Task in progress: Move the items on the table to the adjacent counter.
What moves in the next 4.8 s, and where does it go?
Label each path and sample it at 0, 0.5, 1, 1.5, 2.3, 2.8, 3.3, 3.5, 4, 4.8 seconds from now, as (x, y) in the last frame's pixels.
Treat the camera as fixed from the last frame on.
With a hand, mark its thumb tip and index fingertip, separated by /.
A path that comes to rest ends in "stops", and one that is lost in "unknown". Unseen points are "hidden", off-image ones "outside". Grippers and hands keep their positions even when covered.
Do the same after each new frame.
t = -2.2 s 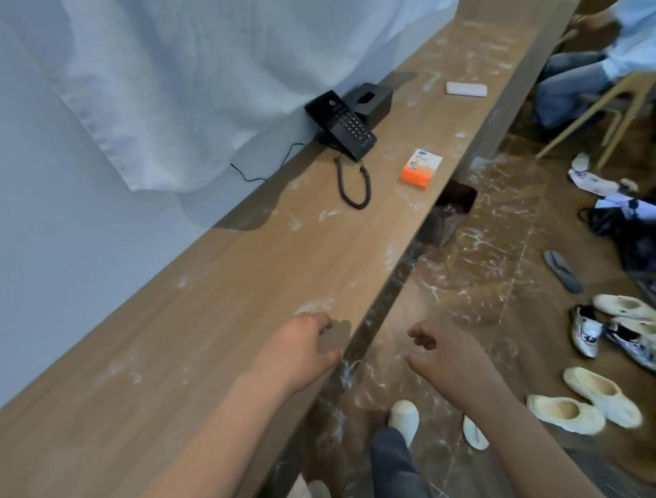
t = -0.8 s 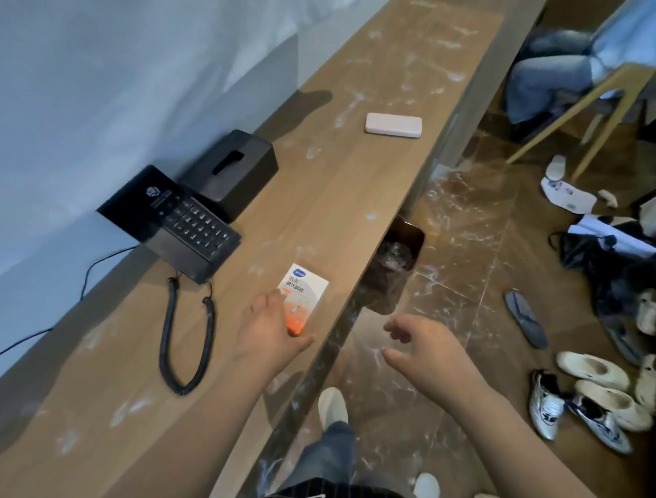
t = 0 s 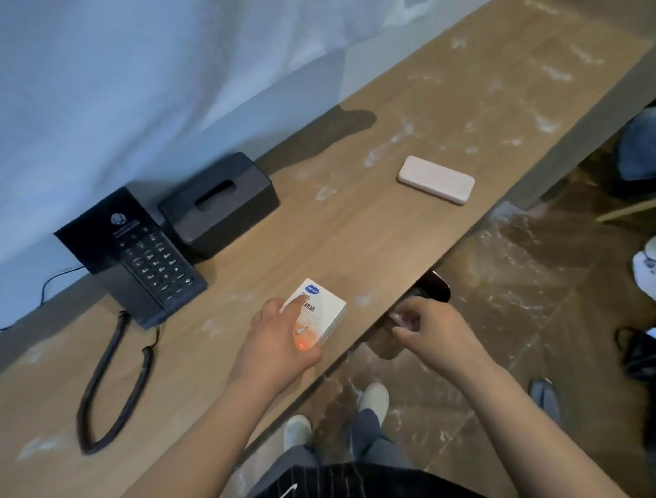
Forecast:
small orange and white carton: (313, 314) (342, 254) (350, 211) (368, 200) (307, 259) outside outside outside hidden hidden
pale pink power bank: (436, 180) (436, 180) (436, 180) (426, 178) (356, 203) (202, 362) outside outside outside hidden
left hand: (318, 342)/(302, 295) (348, 278)/(330, 240) (353, 234)/(338, 201) (377, 221)/(353, 193) (333, 274)/(283, 259) outside outside outside unknown
right hand: (395, 326)/(393, 312) (413, 250)/(412, 238) (425, 200)/(430, 179) (434, 195)/(435, 168) (370, 221)/(364, 203) (215, 393)/(202, 343) outside outside outside unknown

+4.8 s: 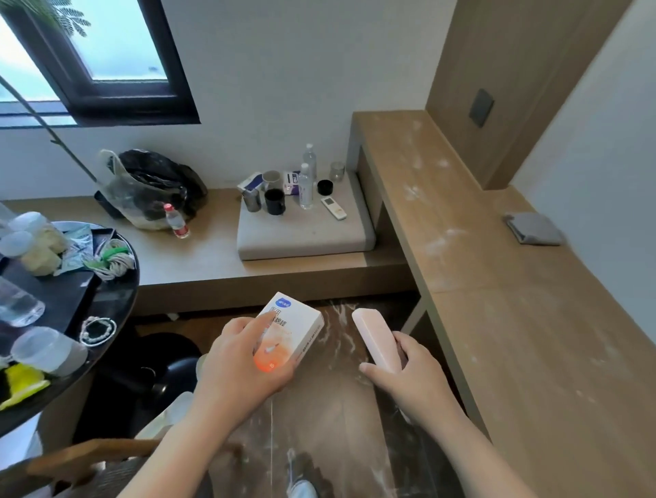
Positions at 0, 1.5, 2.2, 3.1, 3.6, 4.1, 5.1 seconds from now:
small orange and white carton: (286, 332) (253, 179) (247, 215) (261, 211) (263, 215) (263, 215) hidden
pale pink power bank: (378, 343) (308, 180) (293, 216) (301, 224) (301, 224) (301, 224) hidden
left hand: (292, 362)/(277, 309) (257, 180)/(248, 173) (252, 215)/(245, 212) (269, 217)/(266, 212) (303, 198)/(303, 195) (387, 188)/(391, 180) (522, 330)/(552, 337)
right hand: (358, 363)/(388, 326) (297, 185)/(314, 180) (286, 220)/(301, 216) (298, 222)/(306, 218) (326, 201)/(334, 196) (409, 202)/(422, 194) (517, 385)/(554, 403)

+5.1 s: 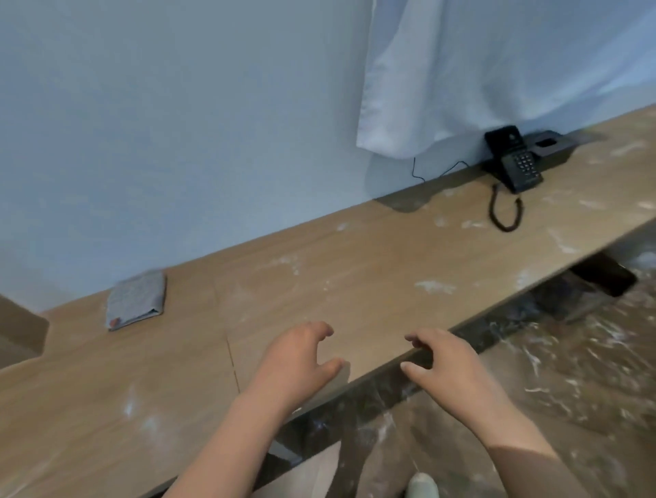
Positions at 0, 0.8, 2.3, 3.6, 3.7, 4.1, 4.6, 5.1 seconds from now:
black tissue box: (548, 147) (548, 147) (548, 147) (555, 146) (561, 147) (572, 153) (566, 158) (583, 153)
left hand: (345, 351)/(337, 321) (556, 296)/(537, 277) (563, 165)/(549, 162) (570, 159)/(553, 159) (570, 160)/(552, 160) (568, 156)/(547, 163) (560, 155)/(545, 162) (579, 147)/(554, 153)
right hand: (400, 360)/(399, 329) (602, 312)/(595, 294) (585, 171)/(577, 168) (566, 156)/(555, 143) (573, 158)/(561, 145) (593, 152)/(593, 145) (579, 150)/(580, 151) (599, 147)/(599, 143)

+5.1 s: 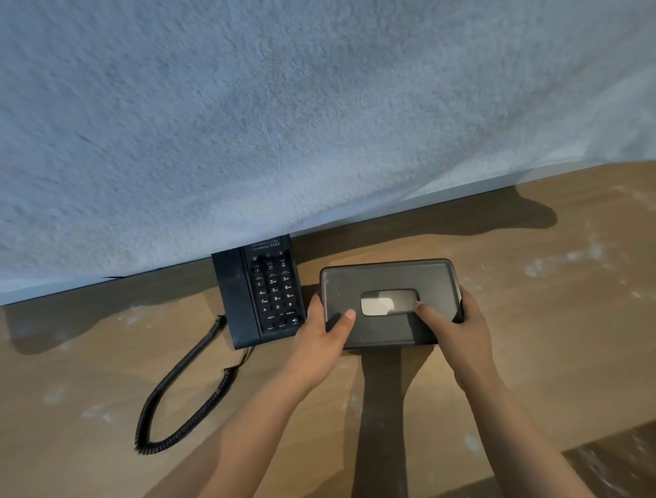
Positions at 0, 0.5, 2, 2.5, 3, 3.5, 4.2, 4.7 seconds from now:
black tissue box: (390, 303) (329, 341) outside hidden hidden outside outside outside
left hand: (353, 308)/(333, 288) (279, 356)/(256, 322) unknown
right hand: (420, 303)/(444, 281) (369, 332)/(391, 307) outside unknown

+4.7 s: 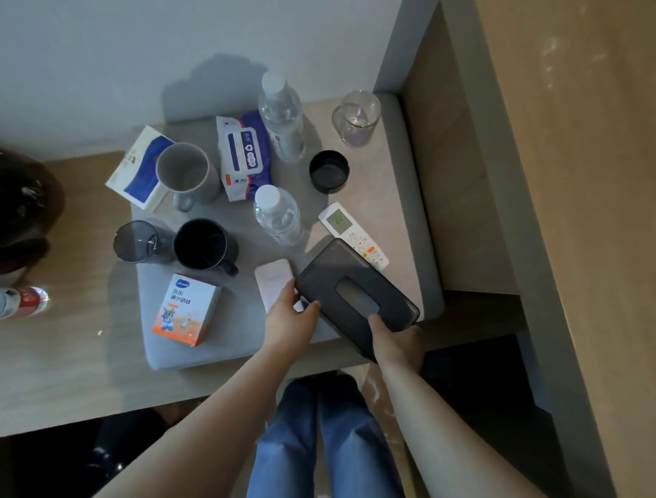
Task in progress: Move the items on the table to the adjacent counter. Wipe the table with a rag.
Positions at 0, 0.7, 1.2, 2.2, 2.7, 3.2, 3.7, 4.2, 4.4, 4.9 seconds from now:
black tissue box: (357, 298) (350, 272) stops
left hand: (315, 301)/(306, 280) (294, 321)/(288, 291) (329, 414)/(330, 356) outside outside outside outside (574, 135)/(552, 118) (609, 28)/(577, 3) (605, 13)/outside
right hand: (374, 314)/(400, 327) (371, 350)/(389, 319) outside/(484, 437) outside outside outside outside outside outside outside

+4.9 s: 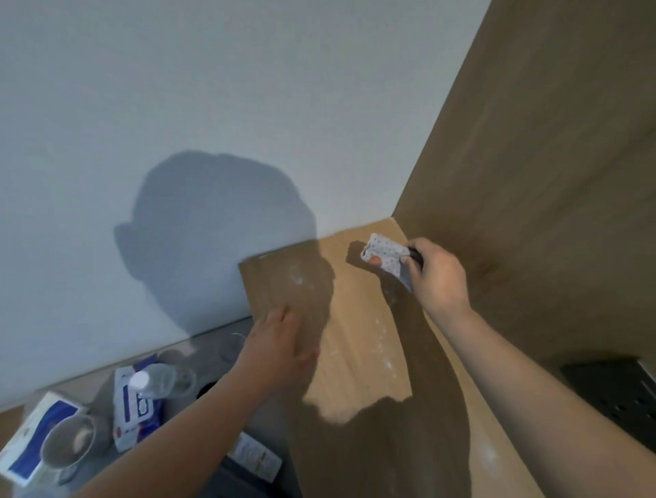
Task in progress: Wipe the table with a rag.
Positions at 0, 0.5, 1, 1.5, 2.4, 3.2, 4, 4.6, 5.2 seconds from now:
folded gray rag: (391, 258) (374, 229) (372, 231) (374, 232) (406, 283) (467, 390) outside (484, 443) (391, 280)
left hand: (317, 345)/(297, 310) (347, 361)/(300, 286) (352, 363)/(302, 285) (352, 358)/(302, 285) (347, 362)/(303, 286) (384, 444)/(365, 372) outside/(409, 460) (344, 492)/(334, 422) (315, 378)/(290, 316)
right hand: (408, 259)/(407, 255) (392, 230)/(392, 227) (375, 237)/(379, 228) (375, 239)/(378, 219) (407, 296)/(411, 274) (473, 418)/(482, 387) outside (511, 481)/(505, 447) (407, 288)/(403, 267)

